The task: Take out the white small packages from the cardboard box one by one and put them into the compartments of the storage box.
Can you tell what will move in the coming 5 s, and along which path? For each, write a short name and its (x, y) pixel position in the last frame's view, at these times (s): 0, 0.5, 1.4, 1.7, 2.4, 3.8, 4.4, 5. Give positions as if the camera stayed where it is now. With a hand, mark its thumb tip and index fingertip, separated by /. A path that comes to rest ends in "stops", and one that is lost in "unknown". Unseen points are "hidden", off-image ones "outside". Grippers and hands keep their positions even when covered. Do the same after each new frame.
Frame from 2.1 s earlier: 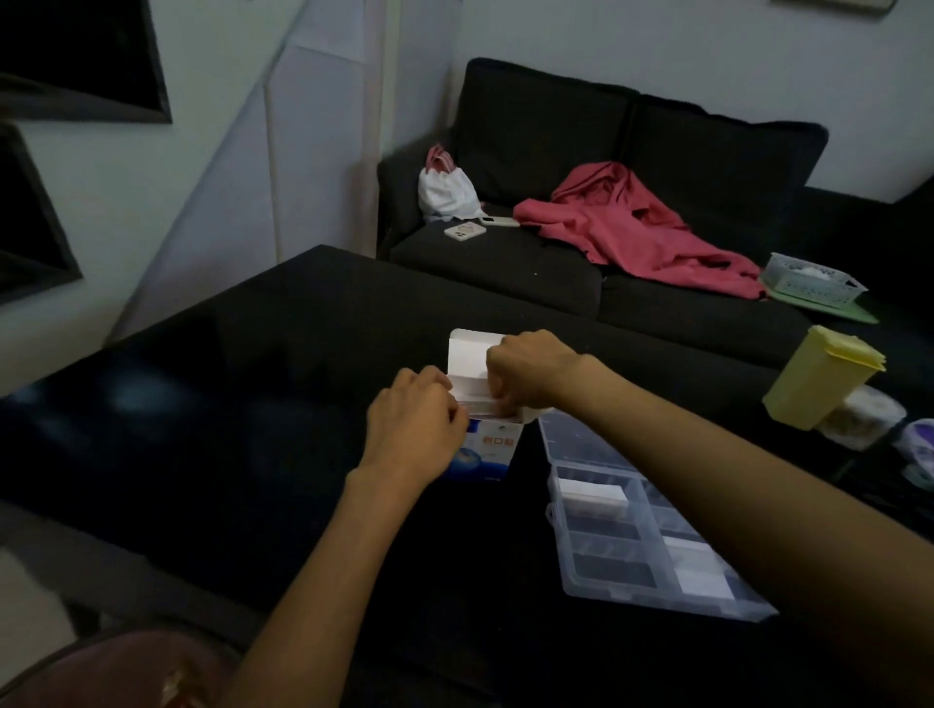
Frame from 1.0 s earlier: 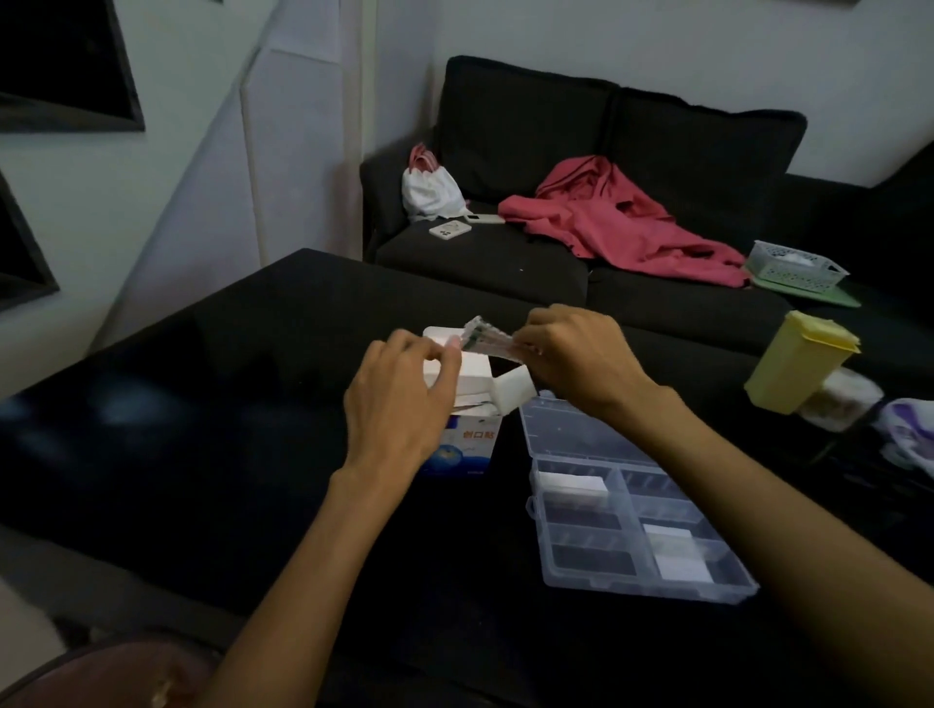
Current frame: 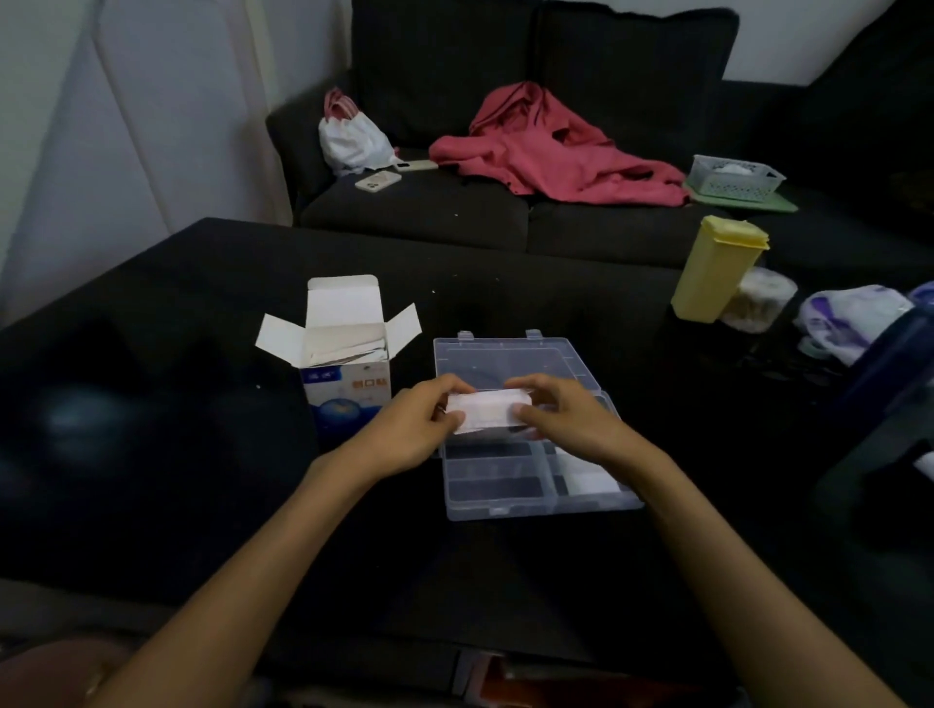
small white packages: hidden hidden hidden hidden hidden (329, 352) (332, 324) (391, 357)
left hand: (465, 413)/(479, 395) (458, 398)/(469, 367) (454, 399)/(465, 387) (455, 397)/(469, 382) (311, 335)/(322, 308) (300, 351)/(300, 327) (319, 349)/(305, 321) (387, 334)/(405, 358)
right hand: (510, 404)/(501, 378) (505, 389)/(497, 372) (498, 403)/(495, 402) (512, 396)/(499, 396) (421, 309)/(405, 295) (334, 331)/(345, 317) (355, 299)/(359, 287) (447, 374)/(432, 357)

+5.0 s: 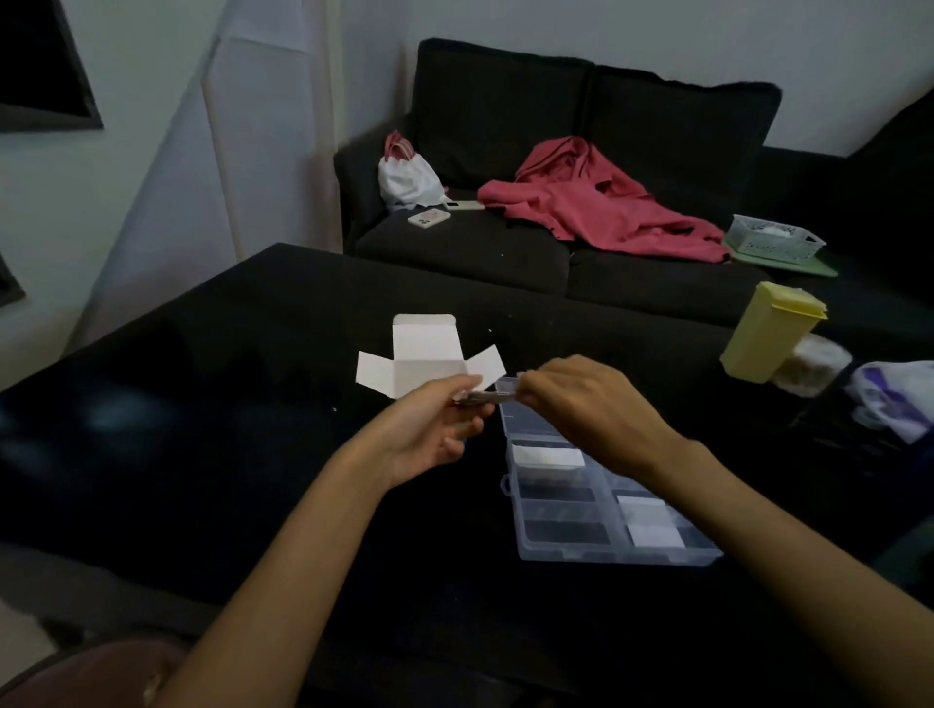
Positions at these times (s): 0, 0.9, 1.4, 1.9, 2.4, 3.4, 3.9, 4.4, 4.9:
blue and white cardboard box: (426, 374) (426, 374) (426, 374) (426, 374) (426, 374) (435, 404) stops
small white packages: (489, 397) (565, 480) (556, 496) (566, 495) (559, 499) stops
left hand: (485, 375)/(496, 398) (550, 468)/(553, 455) (550, 469)/(548, 466) (549, 466)/(558, 461) (543, 473)/(537, 480) (419, 392)/(418, 366) (422, 403)/(414, 386) stops
right hand: (532, 416)/(521, 400) (572, 471)/(564, 456) (560, 482)/(550, 480) (592, 466)/(591, 467) (582, 466)/(598, 480) (476, 349)/(472, 340) (446, 392)/(455, 359) (454, 388)/(463, 367) (437, 380)/(440, 375)

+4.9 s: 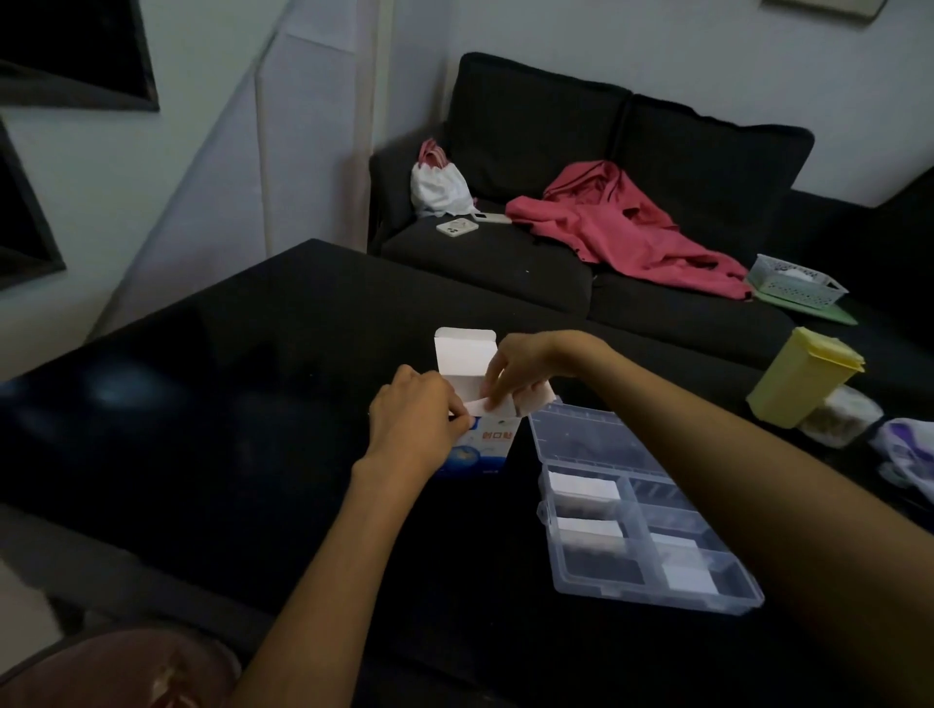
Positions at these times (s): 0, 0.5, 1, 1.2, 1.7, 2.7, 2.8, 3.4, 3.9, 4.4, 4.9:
small white packages: (489, 407) (507, 372) (601, 474) (614, 489) (590, 517) (595, 529) (592, 529) (595, 528) (598, 512) stops
left hand: (471, 422)/(465, 403) (462, 335)/(448, 353) (574, 435)/(565, 426) (592, 473)/(590, 461) (572, 497)/(582, 490) (595, 516)/(584, 506) (596, 517)/(586, 503) (591, 536)/(578, 510) (598, 516)/(589, 488) (560, 402)/(554, 395) (458, 413)/(457, 399)
right hand: (484, 398)/(483, 392) (525, 364)/(506, 361) (616, 468)/(602, 456) (630, 483)/(616, 474) (606, 510)/(593, 496) (600, 515)/(600, 504) (599, 513)/(599, 505) (615, 515)/(636, 511) (614, 507)/(637, 501) (618, 424)/(621, 427) (493, 413)/(498, 392)

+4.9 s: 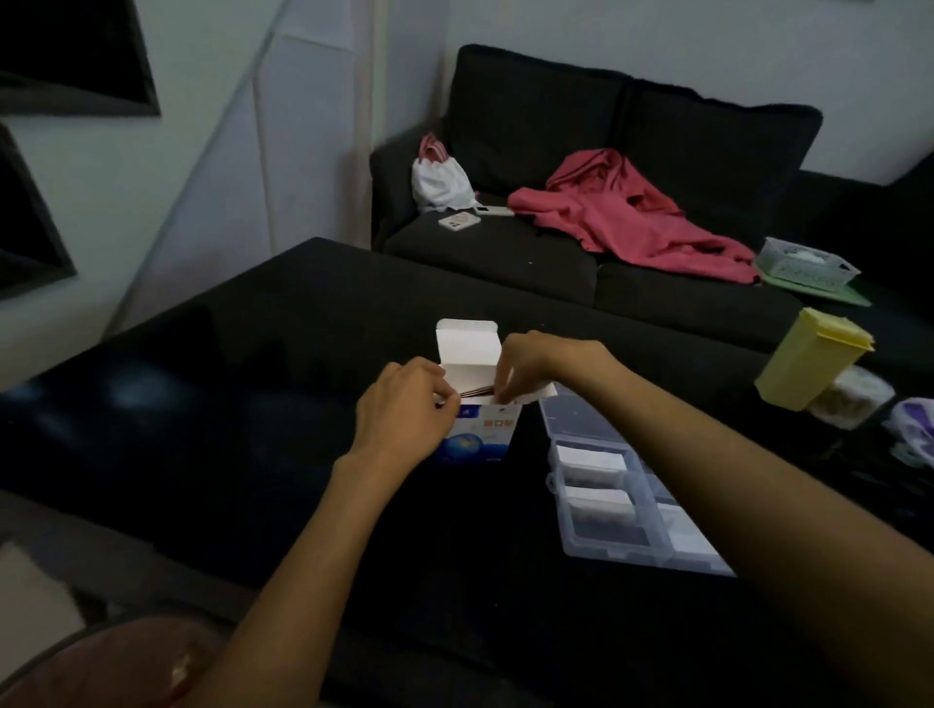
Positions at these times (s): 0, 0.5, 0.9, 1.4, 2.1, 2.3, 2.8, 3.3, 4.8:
small white packages: hidden hidden hidden (487, 365) (623, 449) (623, 459) (597, 477) (596, 492) (601, 496)
left hand: (459, 400)/(458, 387) (459, 405)/(458, 390) (460, 399)/(460, 387) (469, 399)/(457, 367) (590, 442)/(592, 412) (600, 453)/(601, 438) (579, 470)/(586, 453) (593, 475)/(602, 464) (553, 383)/(553, 378)
right hand: (494, 401)/(500, 380) (492, 396)/(491, 379) (487, 386)/(488, 371) (501, 354)/(493, 353) (633, 447)/(622, 440) (638, 456)/(629, 450) (620, 474)/(604, 462) (608, 484)/(597, 473) (634, 403)/(638, 411)

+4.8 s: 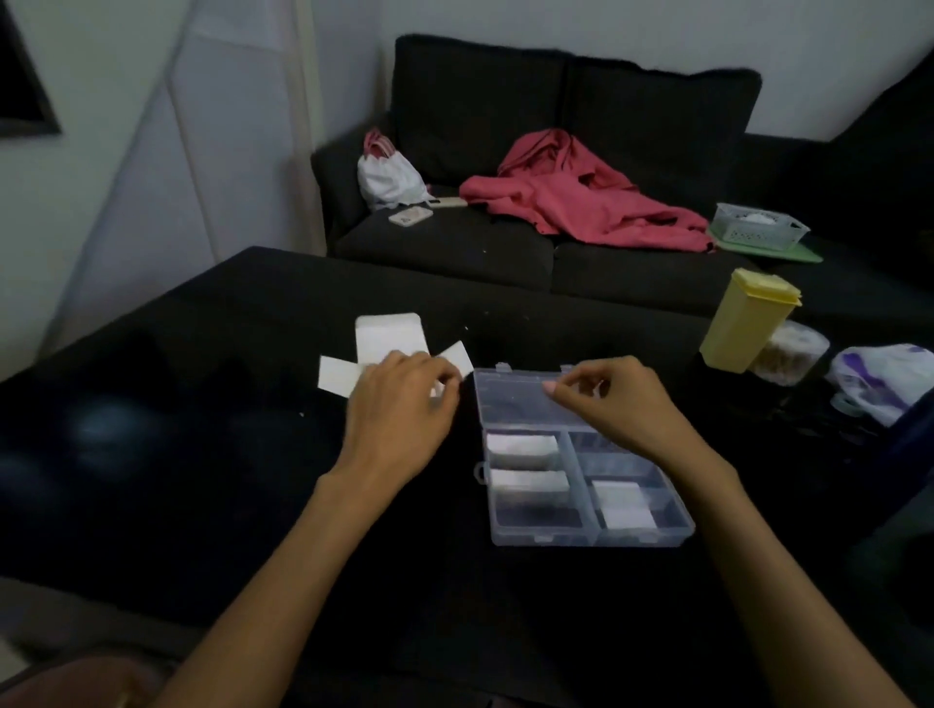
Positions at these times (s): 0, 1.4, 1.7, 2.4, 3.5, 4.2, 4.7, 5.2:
blue and white cardboard box: (385, 346) (398, 414) (398, 419) (406, 433) (411, 427) stops
small white packages: hidden (395, 393) (402, 399) (450, 370) (539, 512) (533, 523) stops
left hand: (456, 373)/(460, 367) (378, 397)/(380, 381) (386, 420)/(388, 409) (388, 340)/(396, 354) (511, 497)/(520, 482) (509, 499)/(525, 506) (512, 482)/(530, 472) (408, 435)/(376, 382)
right hand: (540, 384)/(546, 391) (415, 386)/(414, 382) (418, 396)/(415, 393) (474, 359)/(458, 354) (561, 495)/(541, 490) (550, 509)/(542, 503) (546, 499)/(550, 489) (434, 378)/(425, 375)

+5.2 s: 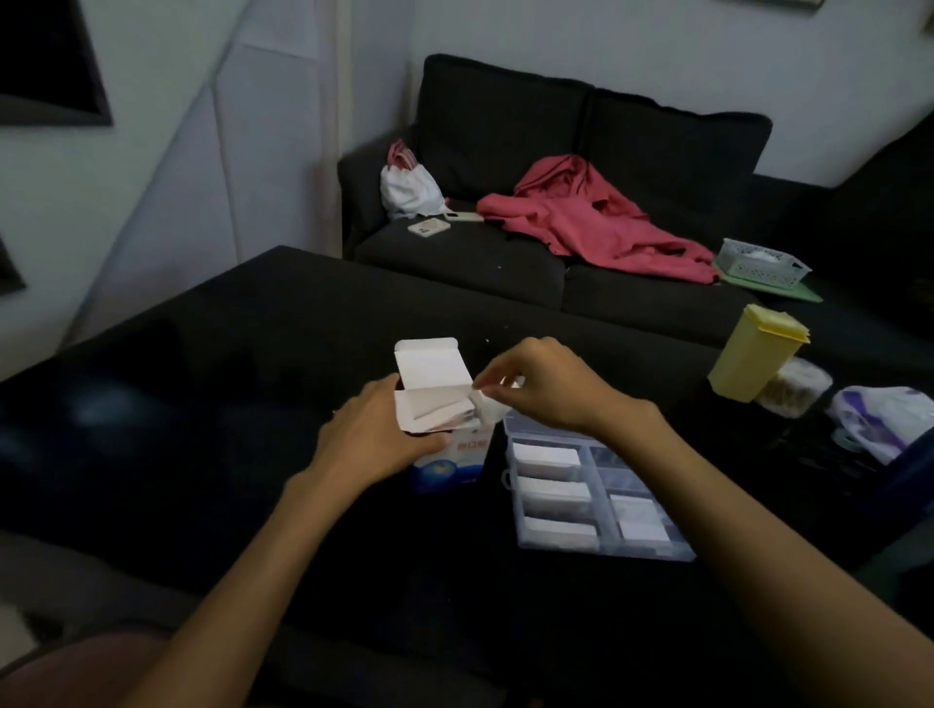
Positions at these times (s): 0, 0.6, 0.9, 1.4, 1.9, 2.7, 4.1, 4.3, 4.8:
blue and white cardboard box: (447, 429) (457, 419) (453, 408) (446, 405) (444, 406) (442, 416) (453, 418) stops
small white packages: hidden (457, 416) (454, 408) (453, 419) (449, 421) (443, 378) (559, 524) stops
left hand: (450, 438)/(419, 385) (459, 446)/(431, 398) (445, 419)/(422, 377) (421, 380)/(420, 373) (421, 379)/(419, 374) (407, 389)/(369, 352) (551, 509)/(556, 498) (552, 506)/(561, 493) (549, 506)/(556, 508)
right hand: (480, 386)/(469, 382) (489, 411)/(479, 405) (482, 407)/(472, 394) (446, 422)/(440, 385) (452, 425)/(445, 404) (453, 372)/(445, 368) (570, 518)/(563, 509) stops

